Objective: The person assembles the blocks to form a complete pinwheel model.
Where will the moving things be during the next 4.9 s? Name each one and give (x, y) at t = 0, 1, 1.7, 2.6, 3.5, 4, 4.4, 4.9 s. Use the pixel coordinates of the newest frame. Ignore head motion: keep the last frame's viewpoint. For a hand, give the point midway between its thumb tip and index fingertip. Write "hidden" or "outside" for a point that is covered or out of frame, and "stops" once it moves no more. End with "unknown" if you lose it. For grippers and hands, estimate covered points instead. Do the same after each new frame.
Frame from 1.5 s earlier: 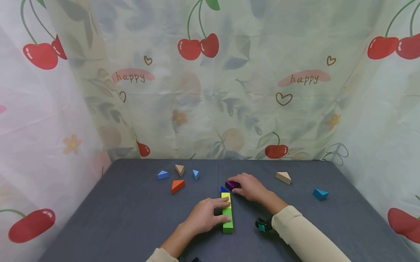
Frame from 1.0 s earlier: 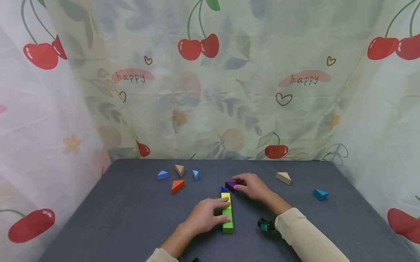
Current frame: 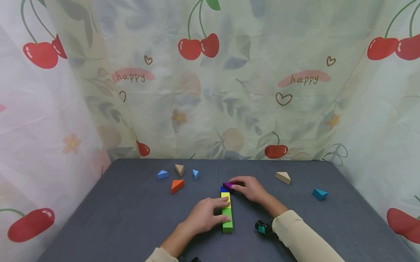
right hand: (230, 182) (228, 185) (228, 185) (228, 185) (238, 181) (251, 180) (265, 181) (281, 181)

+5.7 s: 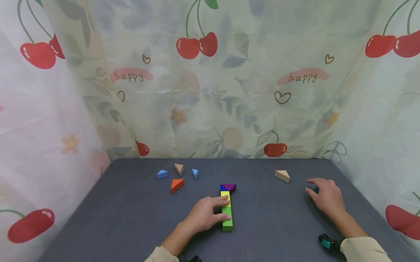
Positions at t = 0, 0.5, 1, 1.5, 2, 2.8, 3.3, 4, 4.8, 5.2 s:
teal triangular block: (320, 191) (321, 190) (321, 192) (314, 192) (298, 187) (279, 179) (266, 172) (249, 167) (232, 176) (229, 179)
right hand: (302, 183) (313, 186) (316, 190) (310, 188) (294, 184) (276, 175) (264, 168) (248, 165) (230, 174) (228, 176)

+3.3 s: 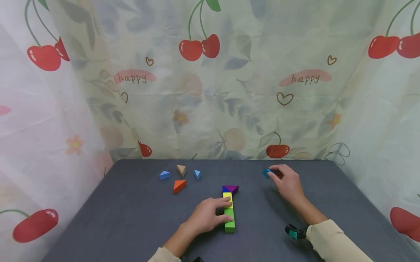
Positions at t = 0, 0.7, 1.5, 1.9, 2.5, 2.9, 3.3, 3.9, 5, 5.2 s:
teal triangular block: (268, 173) (251, 168) (234, 177) (231, 180) (231, 181) (229, 182) stops
right hand: (267, 170) (250, 166) (233, 175) (230, 177) (232, 176) (228, 178) (227, 179) (226, 179) (240, 171) (245, 170)

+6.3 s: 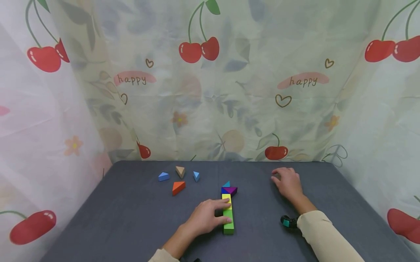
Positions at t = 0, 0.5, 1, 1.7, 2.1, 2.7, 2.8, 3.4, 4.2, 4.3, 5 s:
natural wood triangular block: hidden (281, 176) (281, 177) (282, 178) (280, 178) (273, 177) (271, 176) (260, 171) (243, 164) (241, 164) (227, 170)
right hand: (270, 174) (276, 173) (278, 174) (278, 177) (276, 177) (269, 176) (267, 175) (257, 170) (239, 164) (237, 164) (224, 169)

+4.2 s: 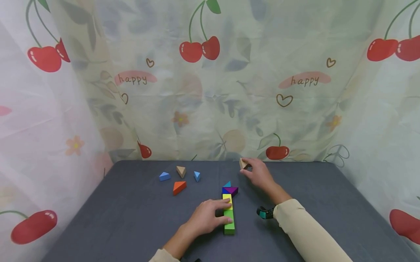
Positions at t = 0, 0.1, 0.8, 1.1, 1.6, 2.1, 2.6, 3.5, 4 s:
natural wood triangular block: (243, 164) (242, 164) (228, 170) (226, 174) (225, 177) (224, 177) (224, 178) stops
right hand: (240, 164) (238, 164) (225, 169) (222, 172) (222, 173) (222, 173) (223, 176) stops

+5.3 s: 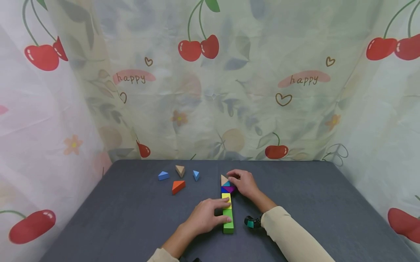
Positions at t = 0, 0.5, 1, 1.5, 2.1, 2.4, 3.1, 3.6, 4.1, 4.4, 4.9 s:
right hand: (227, 175) (228, 175) (229, 174) (236, 174) (240, 188) (240, 193) (233, 198) (228, 201) (227, 205) stops

